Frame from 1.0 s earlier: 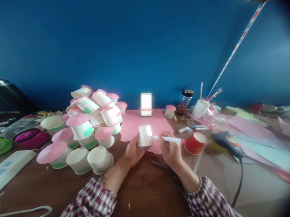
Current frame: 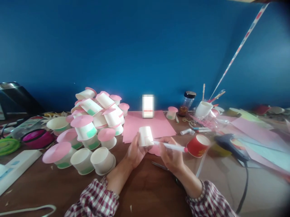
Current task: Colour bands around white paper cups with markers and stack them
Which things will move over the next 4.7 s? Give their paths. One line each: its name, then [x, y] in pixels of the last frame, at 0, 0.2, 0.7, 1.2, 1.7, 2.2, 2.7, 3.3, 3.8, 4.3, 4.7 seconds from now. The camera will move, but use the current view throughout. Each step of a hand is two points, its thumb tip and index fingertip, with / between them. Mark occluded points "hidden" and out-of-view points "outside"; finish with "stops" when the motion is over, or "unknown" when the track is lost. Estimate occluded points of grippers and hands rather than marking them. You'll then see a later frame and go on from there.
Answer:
left hand: [140, 132]/[148, 132] [140, 132]/[149, 133] [141, 132]/[151, 134] [140, 132]/[150, 135] [140, 132]/[150, 136] [138, 132]/[148, 134] [140, 134]/[148, 137] [139, 133]/[148, 138] [139, 135]/[142, 134] [138, 133]/[147, 133] [138, 133]/[148, 134]

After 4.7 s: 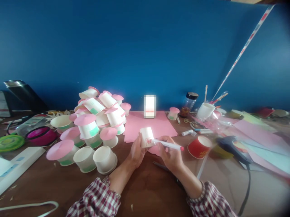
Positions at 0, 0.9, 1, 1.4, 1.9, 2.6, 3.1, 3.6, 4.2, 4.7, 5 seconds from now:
left hand: [140, 132]/[150, 134] [142, 134]/[148, 136] [141, 133]/[148, 136] [139, 132]/[148, 134] [140, 132]/[148, 134] [141, 133]/[150, 136] [140, 132]/[148, 131] [143, 134]/[146, 136] stops
right hand: [159, 144]/[158, 143] [158, 145]/[157, 144] [159, 144]/[158, 143] [159, 144]/[158, 144] [159, 143]/[159, 145] [158, 144]/[158, 144] [161, 143]/[161, 146] [157, 146]/[156, 147] [156, 147]/[154, 149] [160, 143]/[159, 145] [158, 144]/[159, 146]

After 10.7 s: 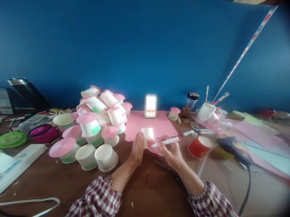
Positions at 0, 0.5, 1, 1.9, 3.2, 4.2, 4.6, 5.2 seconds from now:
right hand: [159, 142]/[159, 144] [157, 142]/[158, 145] [158, 141]/[159, 143] [161, 138]/[161, 141] [162, 139]/[162, 142] [162, 137]/[163, 140] [162, 138]/[162, 140] [160, 139]/[161, 140]

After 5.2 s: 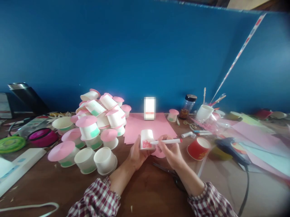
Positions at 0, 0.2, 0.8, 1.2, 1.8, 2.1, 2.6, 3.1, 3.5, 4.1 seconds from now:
right hand: [159, 141]/[160, 142] [158, 141]/[159, 142] [158, 142]/[159, 144] [157, 144]/[157, 146] [156, 145]/[156, 145] [156, 145]/[156, 146] [155, 145]/[156, 147] [156, 144]/[156, 146] [156, 143]/[157, 145] [159, 139]/[160, 141]

